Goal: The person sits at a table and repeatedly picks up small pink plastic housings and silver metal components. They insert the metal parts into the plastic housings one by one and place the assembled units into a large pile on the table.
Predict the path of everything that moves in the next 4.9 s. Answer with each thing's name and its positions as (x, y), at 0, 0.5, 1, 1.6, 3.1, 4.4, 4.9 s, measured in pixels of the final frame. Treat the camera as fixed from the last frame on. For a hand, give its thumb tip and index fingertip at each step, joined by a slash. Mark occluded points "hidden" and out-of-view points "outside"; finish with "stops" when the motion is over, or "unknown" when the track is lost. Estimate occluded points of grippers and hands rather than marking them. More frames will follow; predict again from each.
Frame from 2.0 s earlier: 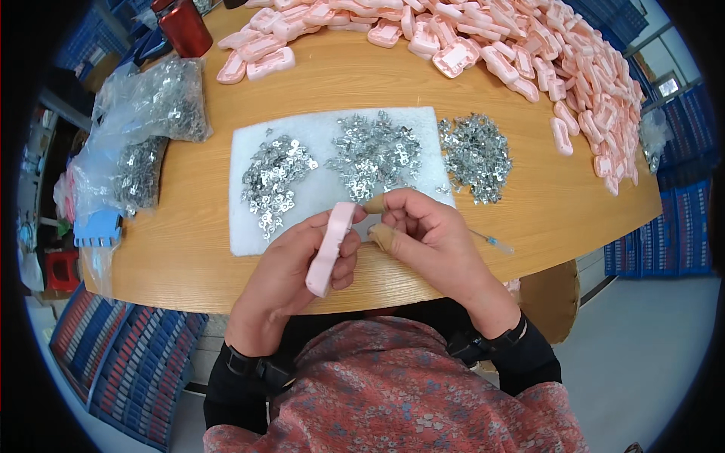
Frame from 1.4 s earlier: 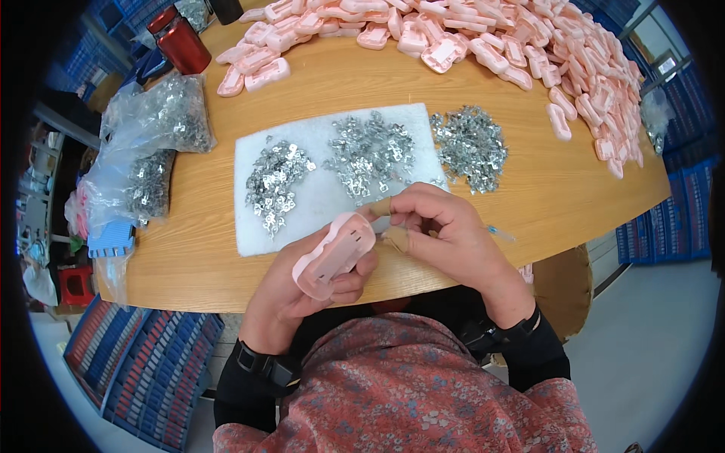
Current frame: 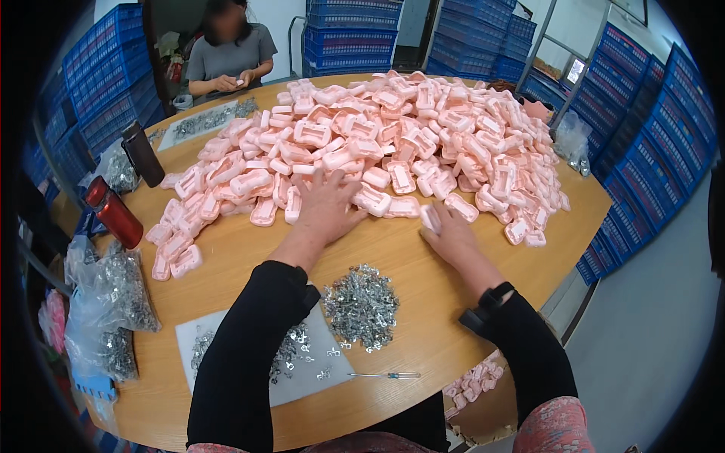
pink plastic housing: hidden hidden hidden hidden (350, 249) (323, 243) (354, 305)
bunch of pink plastic housings: (379, 153) (353, 161) (345, 166) (365, 161) (376, 168) (352, 167) (352, 167)
left hand: (360, 214)/(357, 187) (288, 244)/(287, 216) (237, 271)/(230, 242) (224, 277)/(215, 252) (221, 274)/(213, 262) (318, 249)/(326, 235) (356, 305)/(363, 286)
right hand: (425, 233)/(437, 202) (314, 222)/(316, 198) (366, 152)/(375, 135) (504, 150)/(526, 144) (388, 158)/(406, 142) (450, 211)/(449, 207) (433, 325)/(428, 308)

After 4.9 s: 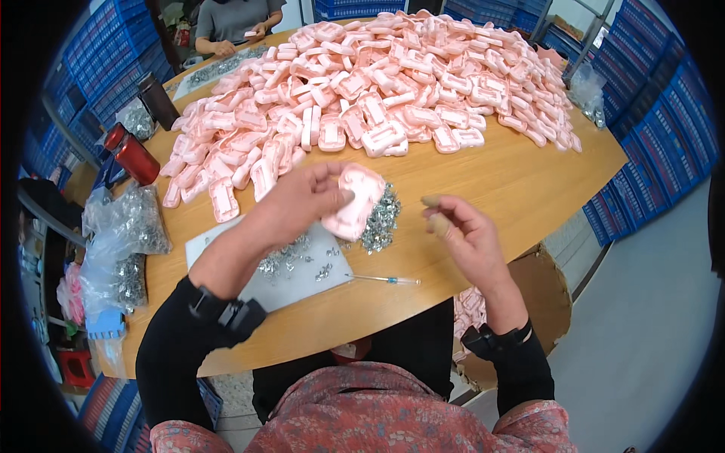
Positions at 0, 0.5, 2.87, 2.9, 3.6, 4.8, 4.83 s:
pink plastic housing: (355, 202) (333, 348) (310, 326) (310, 326) (318, 325) (317, 334) (316, 334)
small silver metal contact: hidden hidden (308, 306) (307, 305) (304, 303) (314, 319) (313, 320)
left hand: (353, 194)/(363, 181) (335, 338)/(354, 345) (282, 285)/(329, 294) (284, 285)/(330, 295) (293, 287)/(330, 305) (293, 295)/(325, 289) (293, 296)/(324, 289)
right hand: (432, 222)/(427, 207) (345, 336)/(339, 322) (328, 312)/(323, 297) (325, 314)/(320, 299) (334, 323)/(316, 301) (319, 323)/(314, 309) (319, 322)/(314, 308)

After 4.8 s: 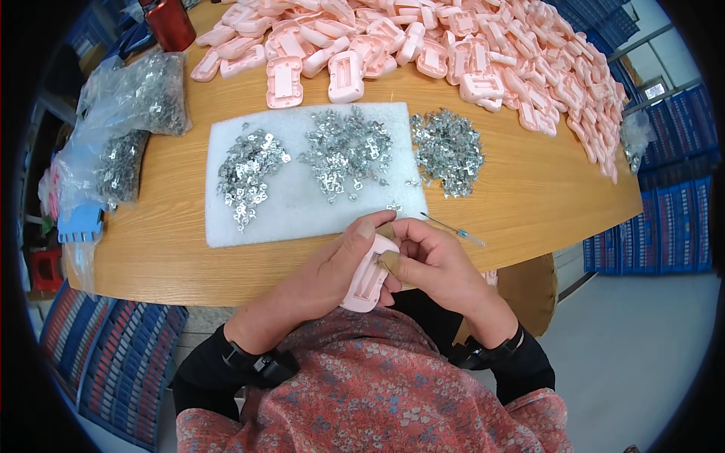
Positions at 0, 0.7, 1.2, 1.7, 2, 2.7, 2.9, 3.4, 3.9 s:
pink plastic housing: (369, 274) (344, 242) (344, 240) (358, 240) (360, 239) stops
small screwdriver with clear blue handle: (459, 232) (459, 232) (459, 232) (438, 225) (382, 229) (375, 228) (373, 227) (369, 227) hidden
left hand: (369, 223)/(391, 222) (355, 223)/(379, 213) (349, 213)/(377, 208) (347, 234)/(350, 202) (352, 233)/(351, 204) (360, 233)/(355, 206) (360, 236)/(357, 207) (362, 230)/(357, 205) (357, 235)/(354, 207)
right hand: (387, 262)/(380, 243) (405, 240)/(398, 221) (397, 239)/(397, 220) (452, 239)/(451, 222) (410, 257)/(403, 238) (407, 257)/(395, 238) (403, 260)/(392, 240) (402, 256)/(388, 236) (398, 252)/(393, 240)

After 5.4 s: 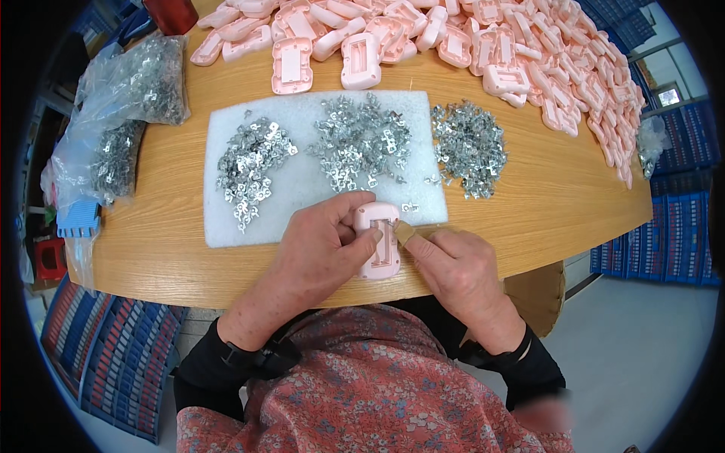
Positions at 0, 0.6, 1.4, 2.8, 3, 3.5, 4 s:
pink plastic housing: (378, 240) (379, 240) (379, 240) (395, 236) (420, 252) (351, 252) (343, 245)
left hand: (375, 232)/(370, 205) (375, 233)/(369, 205) (370, 234)/(373, 206) (374, 215)/(385, 185) (383, 243)/(391, 208) (350, 205)/(391, 214) (327, 192)/(378, 205)
right hand: (422, 257)/(408, 236) (424, 256)/(413, 240) (423, 255)/(404, 228) (395, 286)/(402, 242) (434, 280)/(434, 261) (445, 225)/(452, 208) (409, 189)/(414, 178)

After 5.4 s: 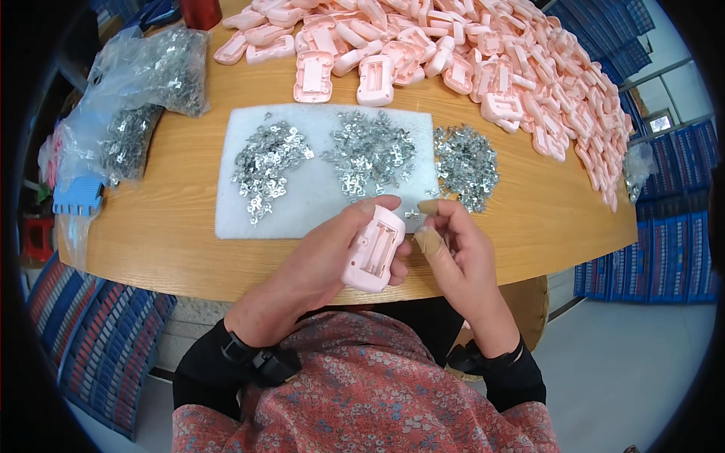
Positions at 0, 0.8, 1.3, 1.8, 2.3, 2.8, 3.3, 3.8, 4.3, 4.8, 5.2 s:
pink plastic housing: (374, 249) (380, 254) (336, 254) (343, 291) (299, 260) (300, 243) (325, 225) (343, 242) (348, 253) (352, 253) (363, 258)
small screwdriver with clear blue handle: hidden (446, 224) (421, 236) (425, 249) (383, 207) (391, 205) (413, 233) (398, 227) (360, 246) (404, 222) (420, 213)
small silver metal contact: hidden hidden hidden hidden hidden (372, 199) (365, 223) (361, 222) hidden hidden hidden
left hand: (368, 204)/(398, 207) (381, 247)/(391, 213) (343, 232)/(371, 224) (349, 273)/(370, 245) (303, 242)/(316, 210) (310, 223)/(331, 205) (354, 225)/(354, 191) (330, 195)/(368, 207) (339, 206)/(373, 222) (339, 200)/(368, 208) (356, 238)/(365, 212)
right hand: (415, 235)/(423, 209) (401, 240)/(395, 237) (376, 247)/(372, 213) (391, 258)/(388, 240) (380, 210)/(375, 195) (387, 211)/(387, 194) (381, 236)/(379, 220) (377, 234)/(373, 214) (372, 246)/(370, 223) (378, 229)/(380, 210) (377, 228)/(373, 229)

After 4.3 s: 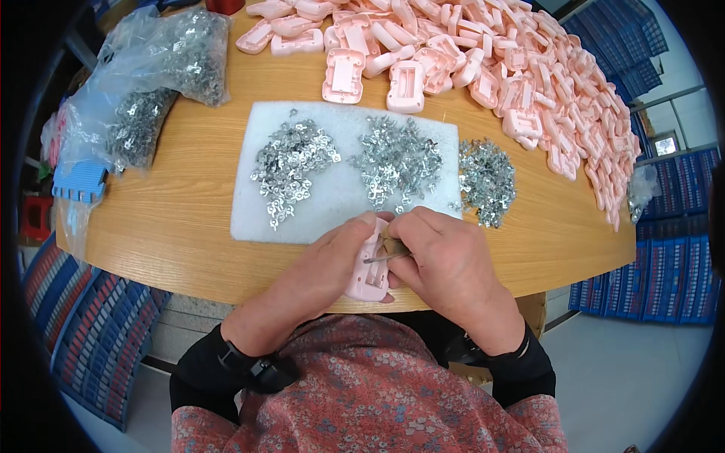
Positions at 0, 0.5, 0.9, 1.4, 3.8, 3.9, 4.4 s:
pink plastic housing: (369, 262) (373, 262) (386, 269) (357, 253) hidden hidden hidden
pink plastic housing: (406, 86) (406, 86) (406, 86) (406, 86) (489, 206) (479, 240) (413, 274)
small screwdriver with clear blue handle: (385, 257) (431, 236) (447, 227) (461, 235) hidden (525, 254) (507, 258)
left hand: (365, 214)/(395, 232) (367, 208)/(391, 217) (382, 248)/(390, 221) (376, 235)/(400, 225) (457, 222)/(521, 174) (456, 260)/(525, 223) (440, 283)/(443, 255)
right hand: (396, 257)/(398, 234) (405, 241)/(408, 222) (404, 240)/(397, 240) (414, 239)/(411, 227) (515, 263)/(518, 240) (494, 256)/(496, 226) (495, 259)/(498, 246)

